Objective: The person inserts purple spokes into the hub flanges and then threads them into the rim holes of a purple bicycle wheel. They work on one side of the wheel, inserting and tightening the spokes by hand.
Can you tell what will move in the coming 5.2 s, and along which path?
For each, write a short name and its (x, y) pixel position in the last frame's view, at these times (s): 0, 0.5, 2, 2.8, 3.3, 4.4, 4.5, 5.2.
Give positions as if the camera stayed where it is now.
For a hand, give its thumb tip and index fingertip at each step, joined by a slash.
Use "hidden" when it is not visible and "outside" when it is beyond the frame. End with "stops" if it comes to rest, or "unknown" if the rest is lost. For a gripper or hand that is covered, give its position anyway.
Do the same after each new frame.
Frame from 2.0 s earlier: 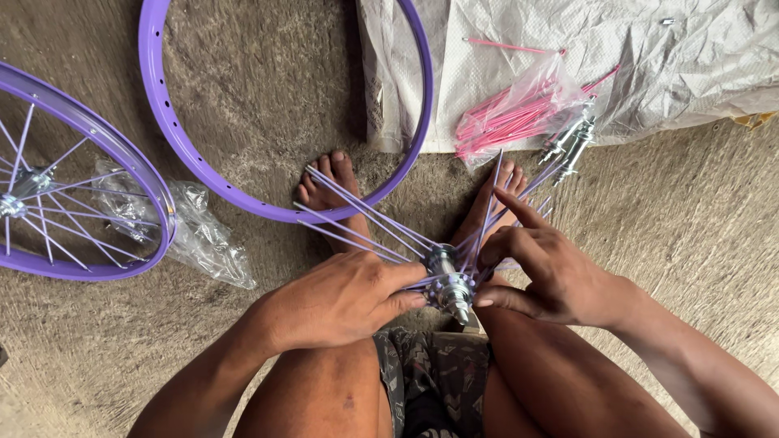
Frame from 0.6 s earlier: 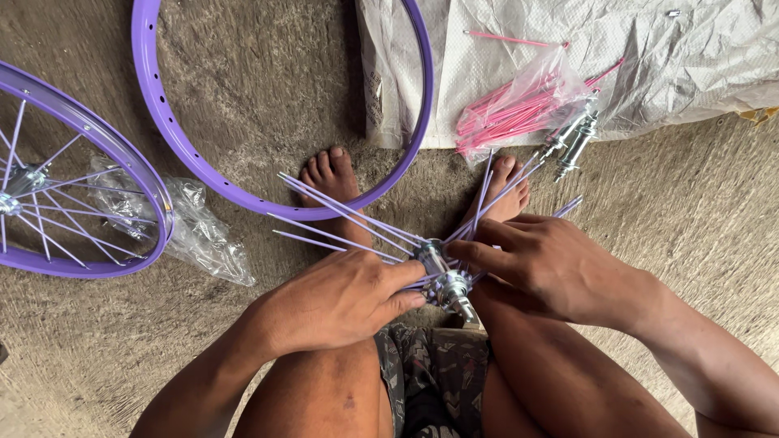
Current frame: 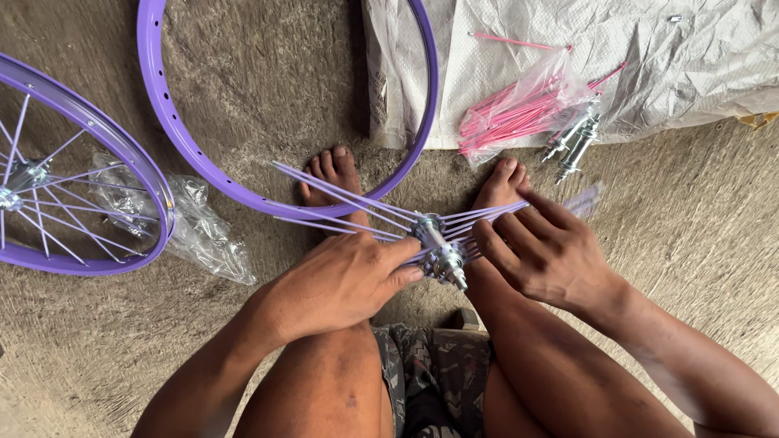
silver hub with loose purple spokes: (437, 247) (432, 245) (440, 189) (425, 203) (410, 218) (329, 216) (308, 218) outside
bare purple wheel rim: (287, 69) (287, 69) (287, 69) (287, 69) (287, 69) (300, 71) (302, 72) outside
left hand: (418, 275)/(406, 263) (413, 269)/(414, 251) (388, 152)/(387, 139) (416, 163)/(402, 126) (410, 167)/(423, 178) (306, 161)/(327, 163) (283, 161)/(305, 160) unknown
right hand: (487, 243)/(482, 218) (474, 273)/(462, 280) (451, 217)/(443, 189) (427, 230)/(413, 226) (417, 256)/(396, 242) (430, 100)/(430, 85) (421, 92)/(422, 82) outside

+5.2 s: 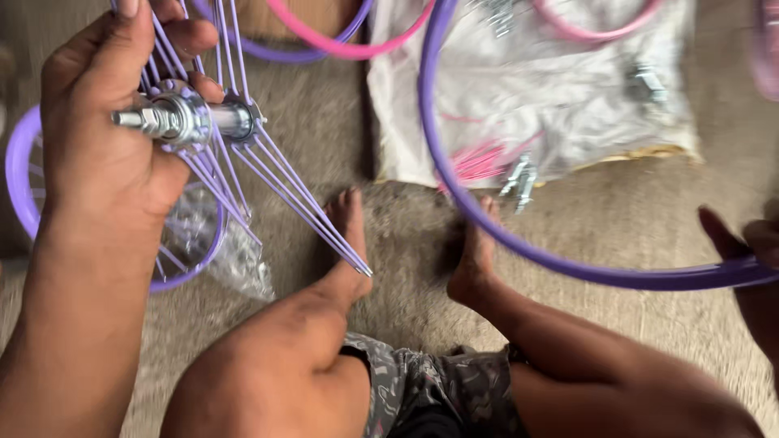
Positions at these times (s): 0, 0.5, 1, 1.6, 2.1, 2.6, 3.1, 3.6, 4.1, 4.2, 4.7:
silver hub with loose purple spokes: (204, 119) (295, 208) (369, 127) (246, 45) (323, 124) (267, 162) (222, 192) (226, 196) (240, 197) (230, 202) (213, 237)
bare purple wheel rim: (621, 91) outside (630, 291) outside (552, 367) (578, 353) stops
bare silver hub: (515, 175) (515, 175) (515, 175) (515, 175) (515, 175) (515, 175) (515, 175) (475, 179) (465, 128) stops
bare silver hub: (527, 186) (527, 186) (527, 186) (527, 186) (527, 186) (527, 186) (527, 186) (487, 192) (473, 161) stops
left hand: (129, 8)/(158, 32) (263, 78)/(292, 92) outside outside (274, 8)/(292, 35) (221, 76)/(241, 97) (328, 70)/(273, 90) (359, 128)/(287, 84) (370, 98)/(286, 85) (352, 76)/(273, 89) (131, 164)/(169, 211)
right hand: (744, 245)/(737, 242) (753, 374)/(752, 373) (689, 437)/outside outside outside/(610, 433) (603, 255)/(603, 249) (502, 189)/(485, 173) (464, 189)/(464, 181) (511, 139)/(508, 135) (503, 151)/(505, 152) (480, 166)/(486, 175)

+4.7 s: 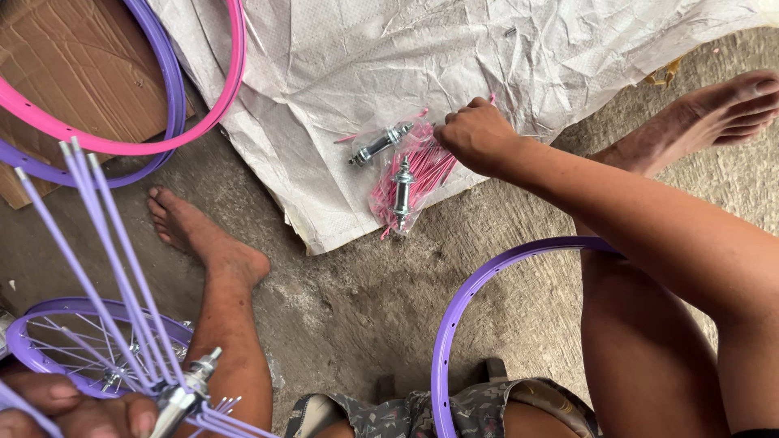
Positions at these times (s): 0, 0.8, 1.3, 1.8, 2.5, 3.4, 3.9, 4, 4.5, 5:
silver hub with loose purple spokes: (177, 405) (189, 413) (189, 416) (194, 427) (186, 426) outside hidden outside outside outside
bare purple wheel rim: (609, 394) (609, 394) (609, 394) (609, 394) (605, 380) outside outside outside outside outside
left hand: (62, 403)/(114, 425) (86, 408)/(136, 425) (91, 411)/(141, 429) (113, 415)/(158, 387) (118, 371)/(166, 351) outside unknown
right hand: (446, 138)/(459, 144) (507, 100)/(522, 108) (508, 25)/(527, 32) (559, 119)/(562, 123) (541, 224)/(573, 217) (530, 360)/(573, 353) (523, 321)/(567, 329) (527, 318)/(528, 288) (449, 374)/(541, 366) (454, 293)/(476, 324)

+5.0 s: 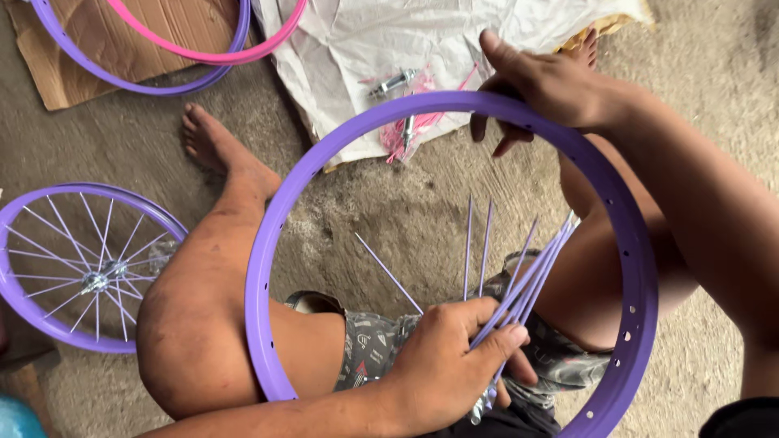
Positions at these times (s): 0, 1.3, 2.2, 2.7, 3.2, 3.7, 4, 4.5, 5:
silver hub with loose purple spokes: (487, 389) (557, 362) outside (464, 423) (451, 408) (450, 418) (467, 423) (451, 355) (464, 352)
bare purple wheel rim: (452, 296) (483, 262) (459, 321) (433, 325) (424, 322) (423, 325) (440, 344) (454, 323) (460, 309)
left hand: (520, 332)/(517, 347) (608, 306)/(594, 326) (573, 366)/(567, 390) (507, 359)/(505, 384) (480, 343)/(490, 359) (483, 348)/(490, 363) (491, 356)/(497, 366) (453, 287)/(465, 291) (464, 300)/(480, 283)
right hand: (483, 35)/(481, 137) (564, 239)/(579, 236) (458, 209)/(494, 184) (378, 233)/(410, 196) (599, 294)/(632, 247) (587, 374)/(598, 365) (597, 282)/(624, 279) (566, 215)/(608, 198) (467, 256)/(451, 258)

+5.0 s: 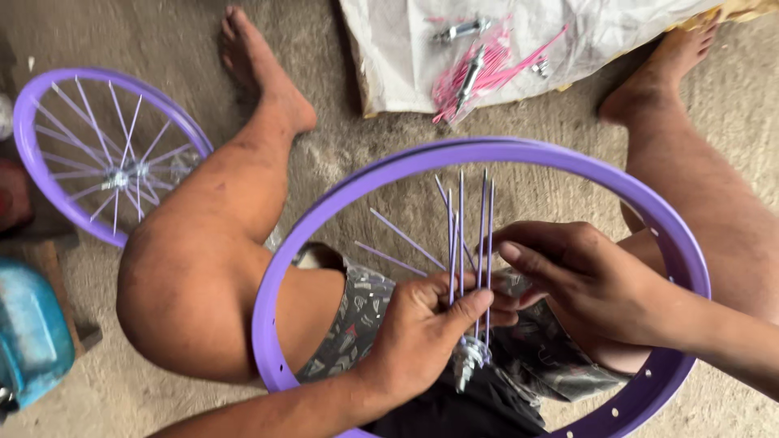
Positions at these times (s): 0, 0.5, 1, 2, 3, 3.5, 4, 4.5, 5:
silver hub with loose purple spokes: (471, 347) (471, 333) (486, 338) (476, 378) (487, 356) (482, 351) (475, 349) (472, 346) (475, 329)
left hand: (485, 295)/(506, 281) (451, 275)/(478, 275) (458, 337)/(449, 296) (497, 339)/(494, 350) (484, 300)/(491, 313) (477, 297)/(487, 308) (469, 295)/(477, 306) (468, 289)/(485, 294) (466, 272)/(478, 284)
right hand: (501, 251)/(481, 246) (511, 239)/(497, 271) (500, 253)/(489, 288) (508, 252)/(509, 275) (540, 227)/(537, 247) (542, 229)/(535, 247) (544, 230)/(532, 253) (525, 220)/(514, 243) (549, 215)/(521, 217)

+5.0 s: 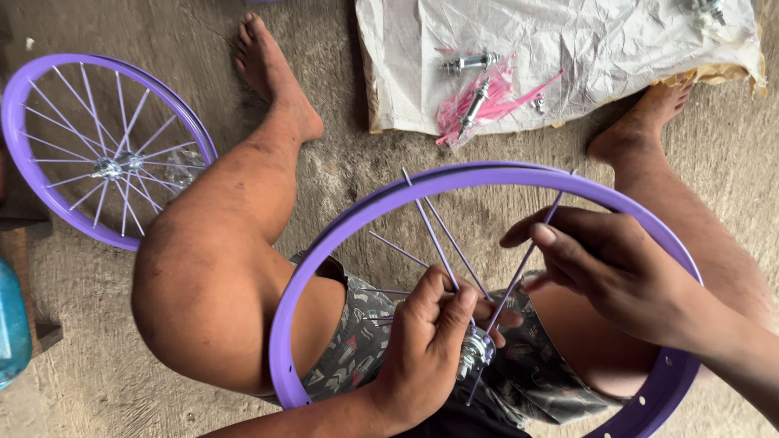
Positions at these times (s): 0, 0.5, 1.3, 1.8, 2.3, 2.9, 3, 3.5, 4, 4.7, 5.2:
silver hub with loose purple spokes: (475, 346) (459, 303) (454, 303) (453, 304) (450, 303) (452, 304) (452, 305) (452, 305) stops
small silver spoke nipple: hidden hidden (594, 136) (590, 142) (582, 145) (586, 145) (582, 149) hidden hidden hidden hidden
left hand: (472, 289)/(481, 301) (455, 238)/(467, 251) (444, 252)/(466, 257) (443, 252)/(466, 257) (439, 251)/(459, 255) (442, 252)/(465, 257) (443, 252)/(463, 257) stops
right hand: (549, 240)/(521, 240) (668, 187)/(664, 178) (611, 139)/(602, 125) (611, 147)/(603, 130) (597, 138)/(577, 133) (596, 147)/(584, 142) (583, 142)/(582, 147) (586, 147)/(580, 145) (579, 153)/(580, 152) (590, 157)/(575, 151) (580, 158)/(570, 155)

